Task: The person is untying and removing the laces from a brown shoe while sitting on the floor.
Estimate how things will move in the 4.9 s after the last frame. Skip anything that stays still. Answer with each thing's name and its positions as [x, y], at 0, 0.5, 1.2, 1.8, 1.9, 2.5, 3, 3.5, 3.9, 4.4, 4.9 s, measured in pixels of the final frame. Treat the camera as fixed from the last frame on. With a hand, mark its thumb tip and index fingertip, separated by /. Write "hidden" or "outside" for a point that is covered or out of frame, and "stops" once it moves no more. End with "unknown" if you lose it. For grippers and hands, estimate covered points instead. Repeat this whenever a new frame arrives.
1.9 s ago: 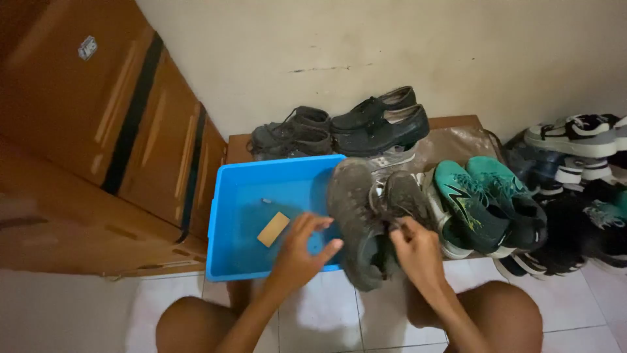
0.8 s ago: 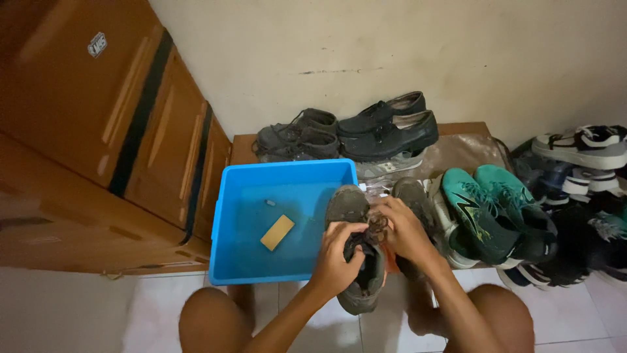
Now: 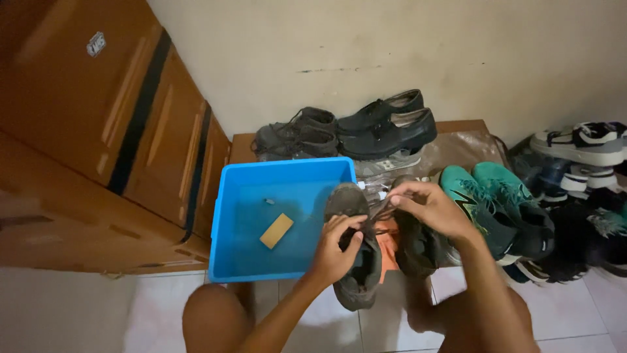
left hand: [360, 229]/[368, 219] [356, 222]/[361, 219] [362, 227]/[360, 231] [366, 235]/[362, 231] [366, 234]/[363, 231] [367, 240]/[364, 230] [360, 236]/[346, 238] [353, 229]/[346, 224] [354, 219]/[353, 226] [318, 194]/[319, 177] [370, 237]/[361, 234]
right hand: [395, 201]/[388, 199] [391, 196]/[393, 182] [369, 228]/[370, 226] [375, 229]/[370, 231] [374, 229]/[371, 234] [378, 225]/[371, 226] [376, 229]/[370, 234] [377, 221]/[373, 225] [376, 220]/[371, 225] [365, 234]/[363, 230] [369, 226]/[367, 224]

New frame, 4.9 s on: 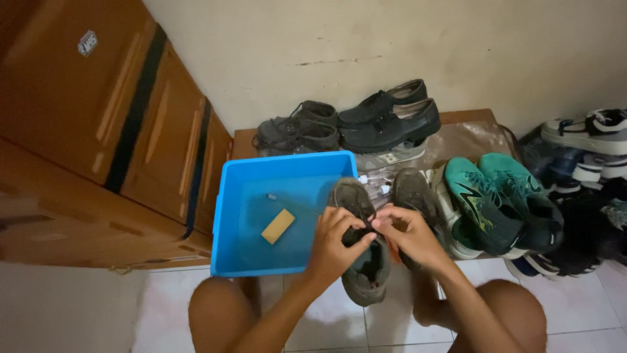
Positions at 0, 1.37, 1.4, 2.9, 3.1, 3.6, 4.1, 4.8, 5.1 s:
right hand: [372, 223]/[370, 221] [377, 232]/[372, 227] [378, 233]/[371, 230] [382, 240]/[376, 239] [378, 245]/[374, 244] [379, 242]/[377, 236] [378, 241]/[375, 239] [382, 247]/[397, 241] [381, 240]/[395, 239]

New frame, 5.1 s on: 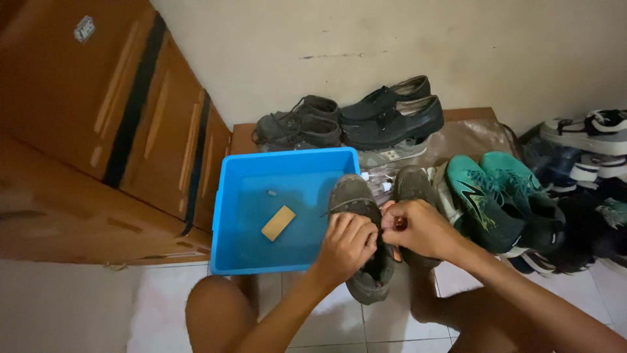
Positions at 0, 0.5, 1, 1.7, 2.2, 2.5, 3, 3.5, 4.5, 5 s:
left hand: [378, 229]/[376, 232] [373, 240]/[373, 236] [374, 240]/[372, 235] [373, 232]/[376, 238] [352, 219]/[356, 220] [358, 225]/[354, 216] [375, 230]/[385, 210] [316, 198]/[316, 205] [368, 237]/[365, 239] [363, 230]/[362, 228]
right hand: [382, 238]/[396, 238] [394, 241]/[388, 243] [386, 243]/[385, 249] [382, 240]/[379, 243] [389, 237]/[383, 239] [392, 234]/[387, 238] [385, 231]/[381, 225] [386, 233]/[380, 222] [374, 243]/[377, 234] [402, 221]/[406, 236]

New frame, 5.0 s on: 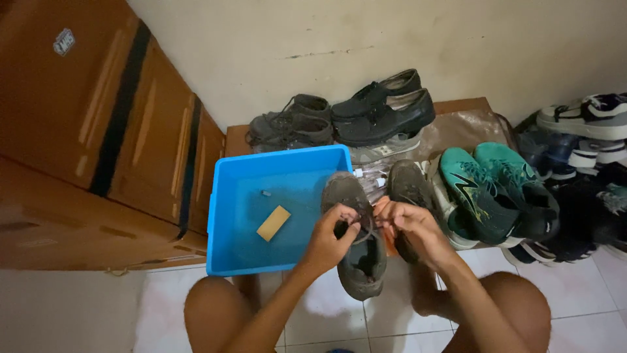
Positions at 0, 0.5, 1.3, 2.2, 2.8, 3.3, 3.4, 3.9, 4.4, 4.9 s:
brown lace-up shoe: [355, 235] [365, 239] [368, 239] [366, 238] [360, 229] [362, 228] [362, 228] [368, 231] stops
left hand: [356, 226]/[355, 224] [356, 225]/[356, 216] [373, 245]/[368, 207] [367, 256]/[343, 213] [338, 241]/[339, 219] [352, 236]/[355, 225] [355, 236]/[356, 226] [361, 231]/[359, 232] [347, 214]/[351, 224] [358, 229]/[362, 224]
right hand: [393, 215]/[398, 229] [409, 202]/[401, 205] [382, 223]/[377, 195] [389, 248]/[388, 221] [395, 248]/[395, 223] [388, 234]/[382, 228] [387, 238]/[383, 233] [386, 232]/[378, 225] [380, 226]/[377, 226] [383, 215]/[379, 212]

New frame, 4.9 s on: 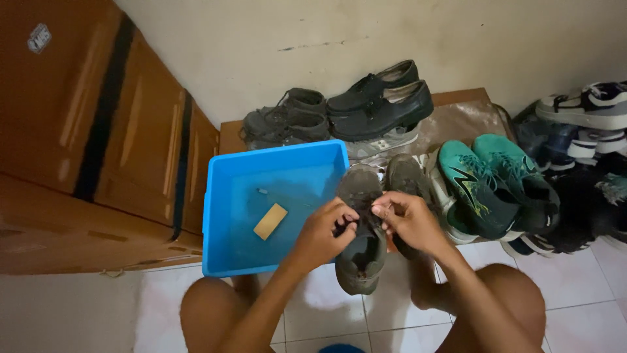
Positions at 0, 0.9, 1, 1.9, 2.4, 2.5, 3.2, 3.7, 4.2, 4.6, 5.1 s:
brown lace-up shoe: [361, 229] [359, 227] [359, 227] [358, 228] [351, 217] [346, 207] [343, 200] [325, 184] [300, 169] [291, 161] [299, 169]
left hand: [352, 226]/[356, 222] [354, 217]/[351, 218] [353, 214]/[351, 219] [353, 239]/[349, 221] [339, 234]/[336, 216] [337, 229]/[329, 210] [329, 224]/[326, 211] [314, 218]/[308, 199] [291, 202]/[289, 188] [279, 196]/[277, 181] [291, 203]/[284, 187]
right hand: [378, 211]/[374, 208] [378, 221]/[377, 212] [376, 224]/[374, 218] [385, 197]/[377, 193] [386, 177]/[379, 175] [392, 183]/[383, 191] [378, 205]/[374, 212] [356, 202]/[354, 210] [377, 137]/[371, 146] [326, 174]/[333, 194] [360, 127]/[354, 138]

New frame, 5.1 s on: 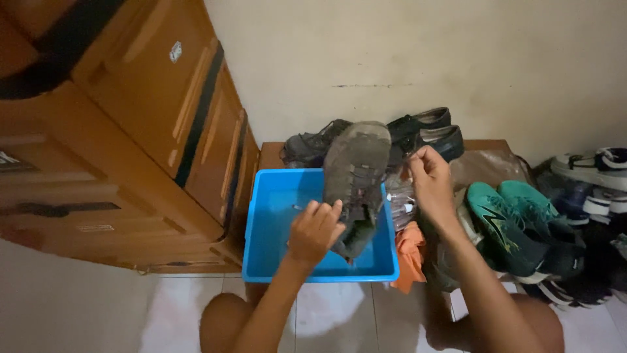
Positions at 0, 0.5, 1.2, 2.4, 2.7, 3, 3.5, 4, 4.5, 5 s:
brown lace-up shoe: [355, 188] [350, 185] [375, 222] [386, 247] stops
left hand: [341, 218]/[342, 202] [333, 210]/[336, 199] [349, 228]/[358, 216] [395, 274]/[391, 273] [393, 268]/[389, 266] [398, 275]/[394, 273] [398, 271]/[391, 271] [397, 260]/[394, 263] [402, 269]/[398, 268] [401, 267]/[396, 254]
right hand: [413, 160]/[408, 168] [376, 200]/[373, 206] [388, 217]/[391, 220] [404, 252]/[405, 259] [408, 254]/[407, 259] [403, 250]/[405, 255] [404, 254]/[405, 256] [403, 260]/[401, 267] [404, 260]/[407, 267] [402, 260]/[401, 266]

